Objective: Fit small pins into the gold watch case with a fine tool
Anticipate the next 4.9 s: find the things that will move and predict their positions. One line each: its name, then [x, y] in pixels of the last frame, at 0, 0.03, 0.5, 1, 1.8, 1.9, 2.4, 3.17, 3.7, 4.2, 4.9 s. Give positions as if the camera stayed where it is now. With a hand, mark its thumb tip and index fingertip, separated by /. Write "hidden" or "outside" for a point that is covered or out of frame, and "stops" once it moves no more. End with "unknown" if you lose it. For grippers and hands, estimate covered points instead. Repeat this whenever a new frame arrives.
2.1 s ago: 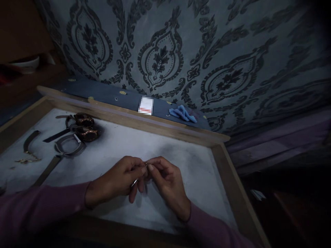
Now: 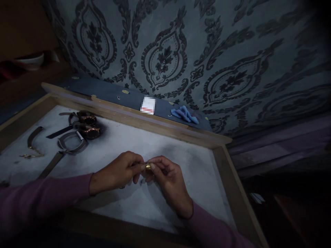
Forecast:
left hand: [149, 166]/[143, 175] [149, 166]/[143, 175] [147, 166]/[142, 178] [147, 167]/[143, 180] [147, 167]/[142, 179] [146, 167]/[142, 179] [145, 167]/[140, 180] [146, 167]/[139, 181] [147, 163]/[142, 175] [149, 163]/[143, 174] [148, 166]/[142, 178]

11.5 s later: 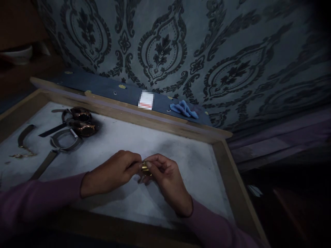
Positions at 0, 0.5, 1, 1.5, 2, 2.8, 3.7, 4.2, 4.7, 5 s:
gold watch case: [146, 169] [148, 167] [152, 163] [152, 165] [151, 166] [147, 164] [146, 166] [143, 170] [142, 172] [141, 172]
left hand: [143, 165]/[138, 178] [137, 161]/[133, 171] [139, 154]/[137, 163] [147, 160]/[143, 166] [147, 160]/[142, 166] [145, 158]/[141, 164] [143, 159]/[142, 161] [146, 162]/[139, 164] [146, 164]/[139, 165] [144, 162]/[137, 166]
right hand: [143, 162]/[145, 165] [145, 159]/[145, 164] [152, 154]/[150, 158] [150, 156]/[150, 160] [149, 158]/[149, 161] [146, 161]/[146, 160] [146, 160]/[146, 158] [142, 165]/[142, 163] [141, 166]/[140, 165] [140, 167]/[139, 164]

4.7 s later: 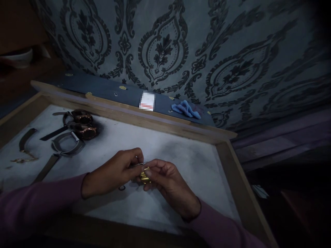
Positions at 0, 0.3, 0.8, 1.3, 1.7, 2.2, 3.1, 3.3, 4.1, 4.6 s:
left hand: [150, 168]/[142, 169] [147, 166]/[140, 170] [147, 167]/[141, 169] [148, 167]/[141, 169] [149, 166]/[141, 167] [143, 167]/[140, 172] [140, 171]/[134, 179] [139, 170]/[134, 178] [143, 168]/[133, 176] [141, 168]/[131, 174]

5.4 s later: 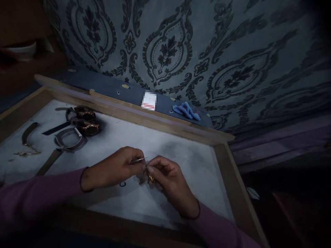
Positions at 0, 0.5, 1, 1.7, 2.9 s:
gold watch case: [151, 176] [153, 177] [157, 174] [160, 166] [158, 160]
left hand: [147, 165]/[140, 173] [149, 173]/[145, 176] [140, 157]/[139, 164] [147, 161]/[145, 163] [169, 165]/[165, 166]
right hand: [146, 166]/[147, 171] [147, 167]/[150, 172] [152, 160]/[154, 166] [161, 153]/[161, 160] [163, 155]/[160, 159]

